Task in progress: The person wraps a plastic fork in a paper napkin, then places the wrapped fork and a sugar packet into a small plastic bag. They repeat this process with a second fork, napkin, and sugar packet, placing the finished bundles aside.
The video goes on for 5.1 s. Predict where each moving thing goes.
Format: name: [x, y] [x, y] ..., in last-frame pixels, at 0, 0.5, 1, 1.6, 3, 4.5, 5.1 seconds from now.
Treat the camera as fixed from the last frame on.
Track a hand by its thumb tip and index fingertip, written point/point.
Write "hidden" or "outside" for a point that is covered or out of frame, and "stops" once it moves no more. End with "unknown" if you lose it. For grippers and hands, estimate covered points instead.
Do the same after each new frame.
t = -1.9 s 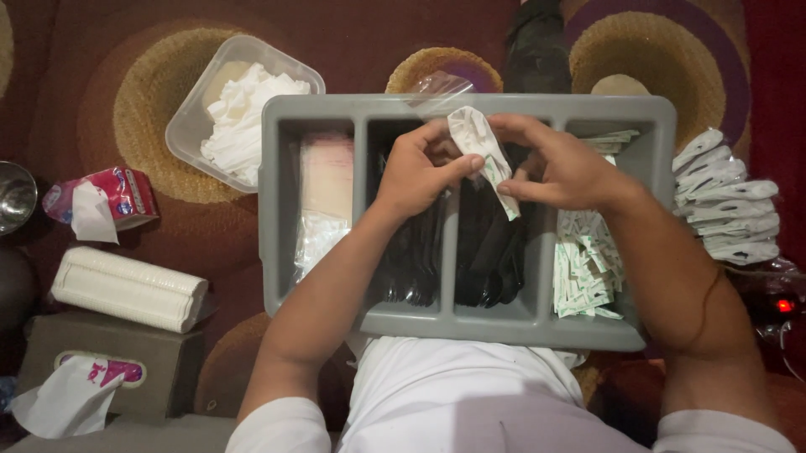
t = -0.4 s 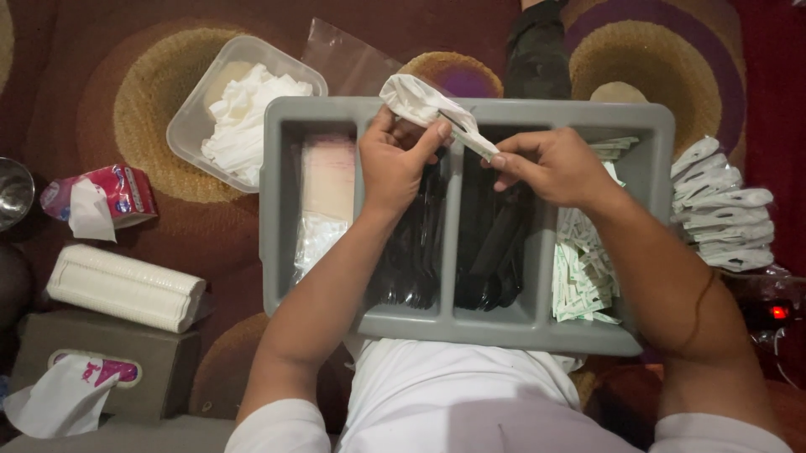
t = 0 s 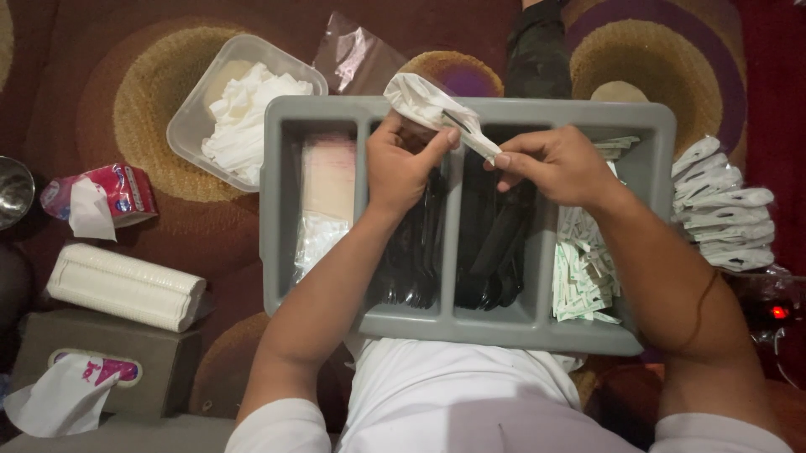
napkin-wrapped fork with sugar packet: [438, 112] [434, 115] [433, 118] [415, 110] [424, 100] [505, 167] [505, 178]
small clear plastic bag: [365, 68] [365, 67] [384, 73] [376, 82] [423, 105] [497, 188] [499, 197]
left hand: [459, 128]/[435, 125] [463, 149]/[437, 132] [476, 140]/[455, 148] [456, 125]/[441, 139] [479, 147]/[461, 149] [490, 244]/[495, 224] [483, 249]/[479, 234]
right hand: [497, 157]/[489, 160] [497, 159]/[489, 164] [495, 162]/[485, 163] [495, 169]/[505, 122] [491, 165]/[495, 128] [542, 110]/[530, 128] [550, 107]/[550, 107]

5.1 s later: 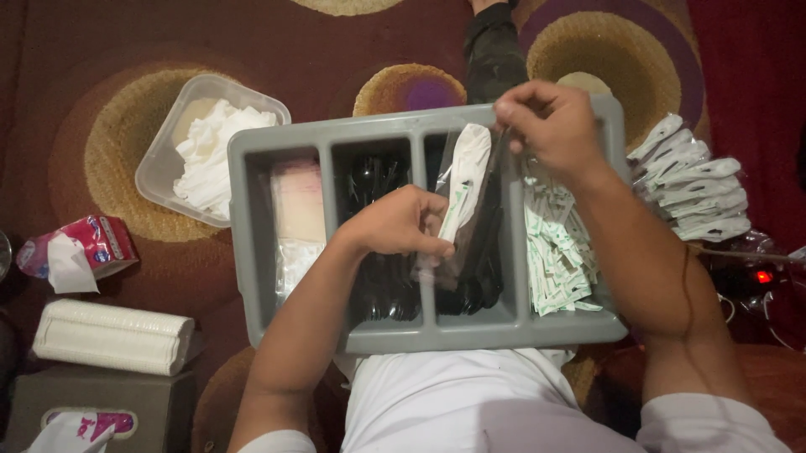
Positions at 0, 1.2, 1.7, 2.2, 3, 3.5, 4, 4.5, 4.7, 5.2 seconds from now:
napkin-wrapped fork with sugar packet: [465, 182] [436, 131] [478, 92] [483, 90] [669, 59] [766, 233] [703, 211] hidden hidden hidden
small clear plastic bag: [461, 201] [436, 149] [476, 105] [481, 104] [653, 69] [751, 237] [693, 215] hidden hidden hidden
left hand: [453, 254]/[448, 240] [451, 211]/[446, 190] [450, 193]/[453, 194] [422, 157]/[427, 144] [460, 178]/[456, 165] [438, 162]/[436, 163] [418, 157]/[415, 160] [478, 175]/[472, 174] [487, 181]/[482, 177] [314, 113]/[303, 105]
right hand: [497, 110]/[498, 109] [470, 191]/[444, 156] [483, 144]/[463, 107] [490, 129]/[472, 104] [714, 85]/[726, 90] [737, 225]/[758, 221] [677, 215]/[727, 214] [672, 138]/[721, 90] [523, 128]/[532, 99] [446, 127]/[477, 144]

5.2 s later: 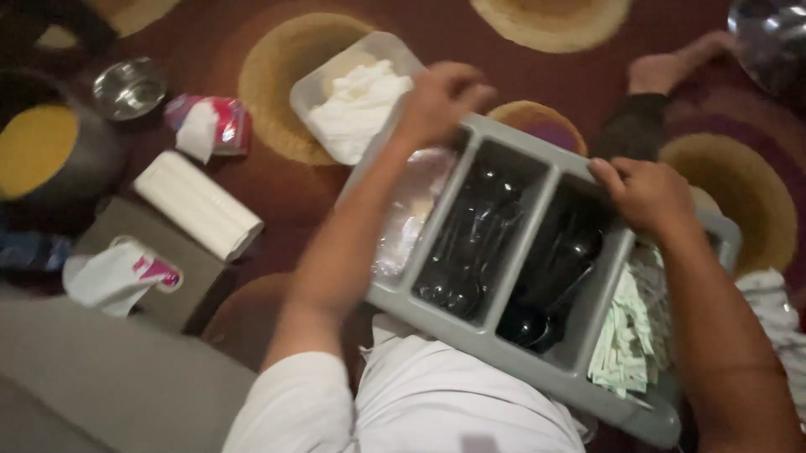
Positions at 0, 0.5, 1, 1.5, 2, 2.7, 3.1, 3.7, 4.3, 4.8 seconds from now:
white paper napkin: hidden [368, 91] [371, 82] [363, 62] [572, 50] [634, 158] [600, 175] [595, 162] [586, 155] [597, 193]
left hand: [495, 103]/[488, 93] [364, 87]/[360, 85] [369, 84]/[366, 84] [350, 54]/[356, 54] [520, 38]/[523, 42] [570, 157]/[578, 148] [572, 180]/[576, 175] [564, 170]/[566, 160] [554, 149]/[554, 147] [567, 193]/[580, 171]
right hand: [597, 165]/[615, 194] [604, 153]/[621, 175] [614, 151]/[623, 158] [618, 155]/[628, 166] [647, 148]/[650, 120] [639, 155]/[671, 120] [595, 180]/[622, 128] [608, 173]/[631, 140] [619, 164]/[644, 128] [623, 165]/[637, 129]

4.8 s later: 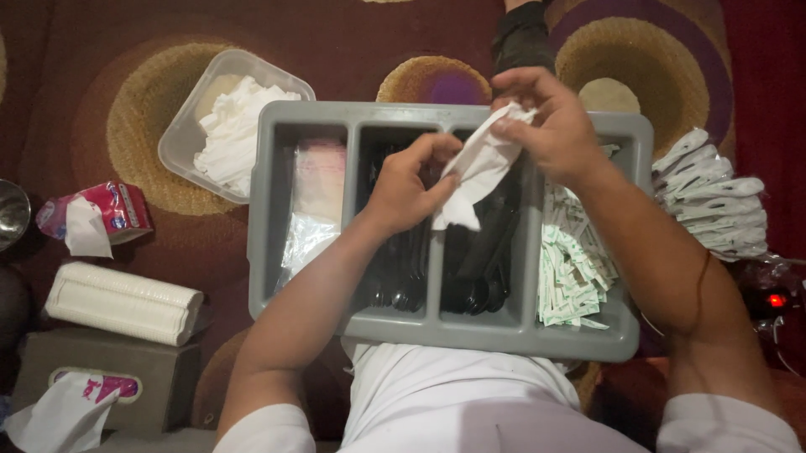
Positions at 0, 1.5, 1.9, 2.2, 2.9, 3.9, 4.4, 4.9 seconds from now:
white paper napkin: [481, 164] [451, 131] [427, 146] [451, 221] [480, 134] [484, 151] [500, 180] [568, 102]
left hand: [454, 174]/[457, 149] [349, 120]/[359, 123] [378, 137]/[386, 134] [481, 196]/[484, 189] [524, 52]/[527, 59] [530, 79]/[554, 88] [586, 142]/[564, 99] [509, 159]/[489, 148]
right hand: [495, 128]/[494, 89] [539, 80]/[550, 77] [575, 65]/[583, 56] [518, 244]/[487, 113] [499, 187]/[493, 151] [507, 238]/[469, 174] [506, 205]/[486, 154] [598, 64]/[591, 53]

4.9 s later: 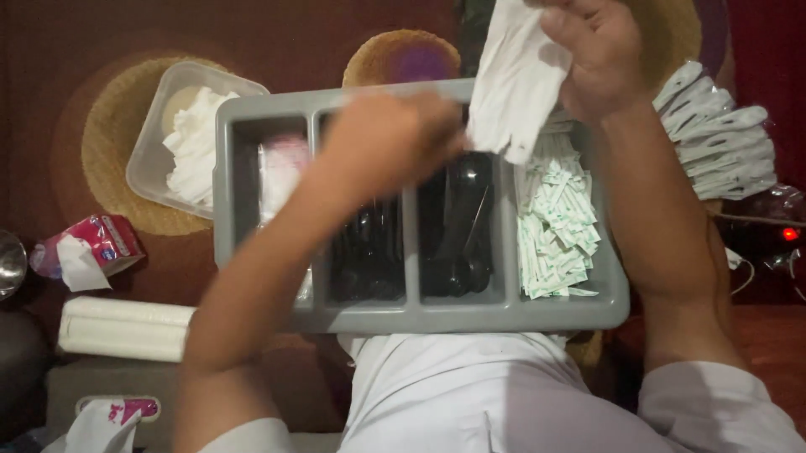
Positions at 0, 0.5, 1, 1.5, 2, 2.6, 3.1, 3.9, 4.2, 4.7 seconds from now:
white paper napkin: [521, 63] [513, 59] [520, 42] [513, 47] [523, 31] [464, 61] [450, 82] [462, 73] [468, 70] [454, 81]
black plastic fork: hidden hidden hidden [365, 167] [348, 130] [444, 110] [441, 130] [445, 120] [448, 116] [443, 129]
left hand: [461, 137]/[439, 128] [461, 204]/[438, 203] [355, 169]/[334, 176] [360, 184]/[343, 181] [337, 164]/[330, 179] [434, 154]/[426, 152] [402, 142]/[408, 110] [428, 168]/[426, 125] [407, 149]/[404, 155] [400, 146]/[401, 123]
right hand: [546, 15]/[538, 3] [516, 32]/[524, 4] [524, 29]/outside [515, 39]/[511, 8] [515, 40]/outside [448, 95]/[452, 28] [440, 117]/[438, 47] [443, 107]/[445, 34] [447, 100]/[454, 25] [441, 117]/[439, 44]

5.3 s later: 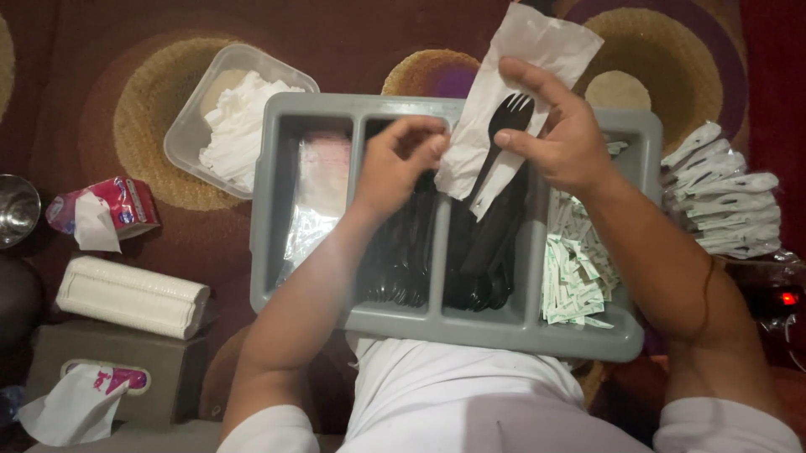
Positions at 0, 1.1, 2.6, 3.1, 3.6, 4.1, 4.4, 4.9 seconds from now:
white paper napkin: [514, 103] [490, 142] [467, 130] [448, 161] [445, 157] [447, 168] [449, 168] [450, 174]
black plastic fork: [496, 146] [488, 154] [469, 155] [453, 192] [457, 190] [455, 195] [458, 196] hidden
left hand: [444, 144]/[442, 134] [479, 198]/[469, 192] [472, 175]/[462, 153] [422, 124]/[419, 120] [405, 117]/[405, 114] [423, 132]/[423, 115] [429, 137]/[413, 113] [446, 146]/[435, 132]
right hand: [495, 135]/[505, 68] [489, 147]/[489, 98] [475, 179]/[465, 137] [458, 203]/[437, 180] [459, 198]/[440, 180] [457, 203]/[441, 188] [459, 202]/[445, 190] [462, 206]/[448, 199]

